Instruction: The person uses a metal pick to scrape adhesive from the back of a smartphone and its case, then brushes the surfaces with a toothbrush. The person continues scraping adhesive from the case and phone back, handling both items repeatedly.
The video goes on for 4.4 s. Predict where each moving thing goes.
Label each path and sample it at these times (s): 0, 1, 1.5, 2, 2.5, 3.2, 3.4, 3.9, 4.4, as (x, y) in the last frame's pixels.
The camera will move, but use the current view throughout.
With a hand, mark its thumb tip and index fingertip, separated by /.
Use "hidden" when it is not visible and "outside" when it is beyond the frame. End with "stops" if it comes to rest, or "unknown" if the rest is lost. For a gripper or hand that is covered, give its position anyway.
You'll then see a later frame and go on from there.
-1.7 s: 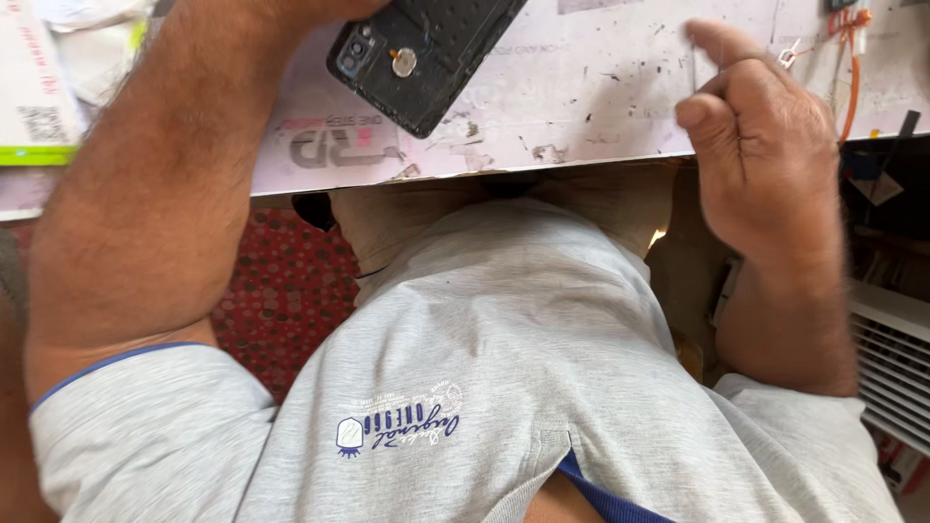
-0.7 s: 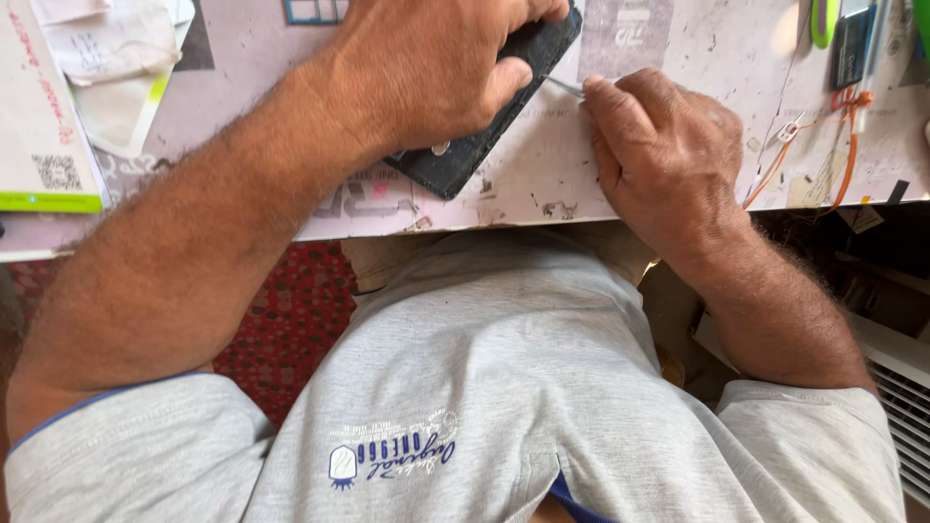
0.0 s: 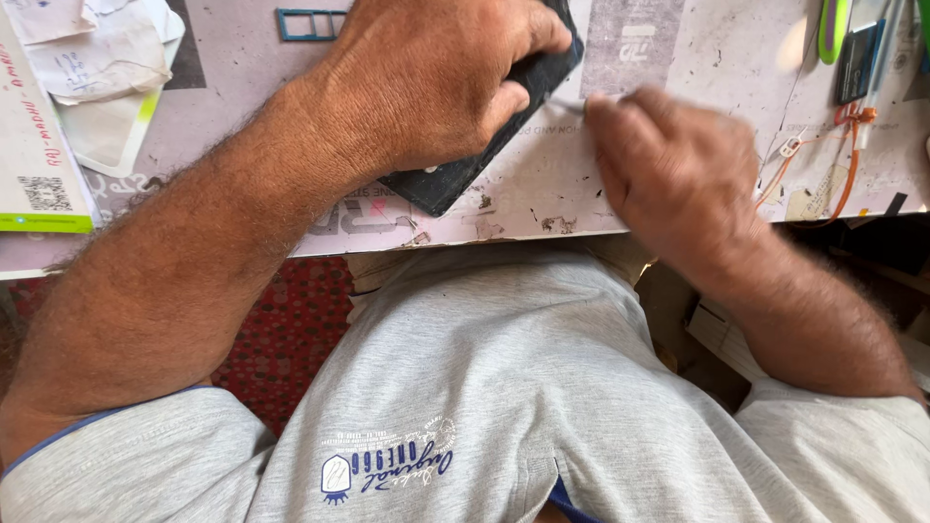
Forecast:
phone back cover, black inside and blue outside: (491, 134) (488, 129) (488, 128) (485, 127) (485, 127) (485, 125) (481, 128) (504, 115) (530, 109)
metal tweezers: (573, 106) (582, 88) (562, 116) (599, 93) (592, 76) (582, 85) (584, 76) (676, 78) (753, 76)
left hand: (522, 93)/(552, 40) (519, 87)/(552, 31) (519, 88)/(556, 34) (517, 83)/(553, 30) (520, 87)/(549, 28) (520, 86)/(550, 26) (517, 86)/(549, 27) (545, 103)/(575, 25) (584, 103)/(592, 15)
right hand: (596, 124)/(601, 105) (593, 113)/(602, 105) (596, 120)/(602, 121) (612, 99)/(631, 96) (610, 90)/(617, 90) (601, 94)/(611, 102) (598, 95)/(610, 102) (633, 102)/(633, 78) (670, 90)/(658, 61)

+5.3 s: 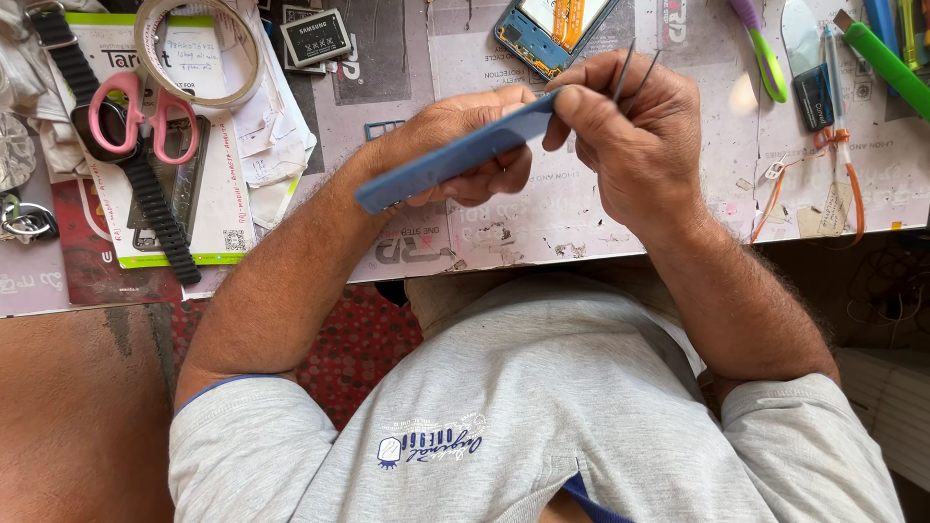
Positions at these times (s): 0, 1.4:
phone back cover, black inside and blue outside: (458, 154) (496, 190)
metal tweezers: (632, 81) (544, 186)
left hand: (511, 97)/(531, 135) (521, 158)/(505, 143)
right hand: (574, 97)/(567, 94) (558, 183)/(567, 181)

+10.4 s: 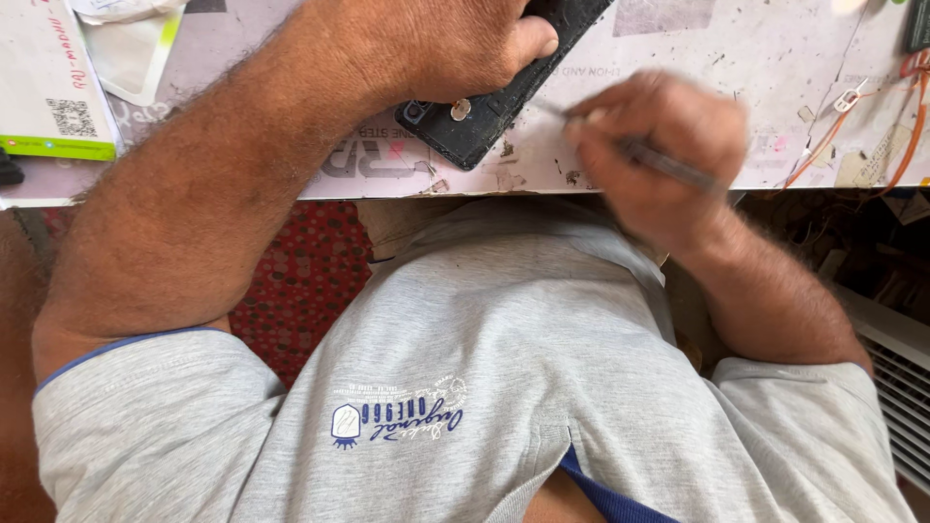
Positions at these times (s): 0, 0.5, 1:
left hand: (547, 36)/(510, 14) (549, 35)/(510, 13) (548, 42)/(529, 6)

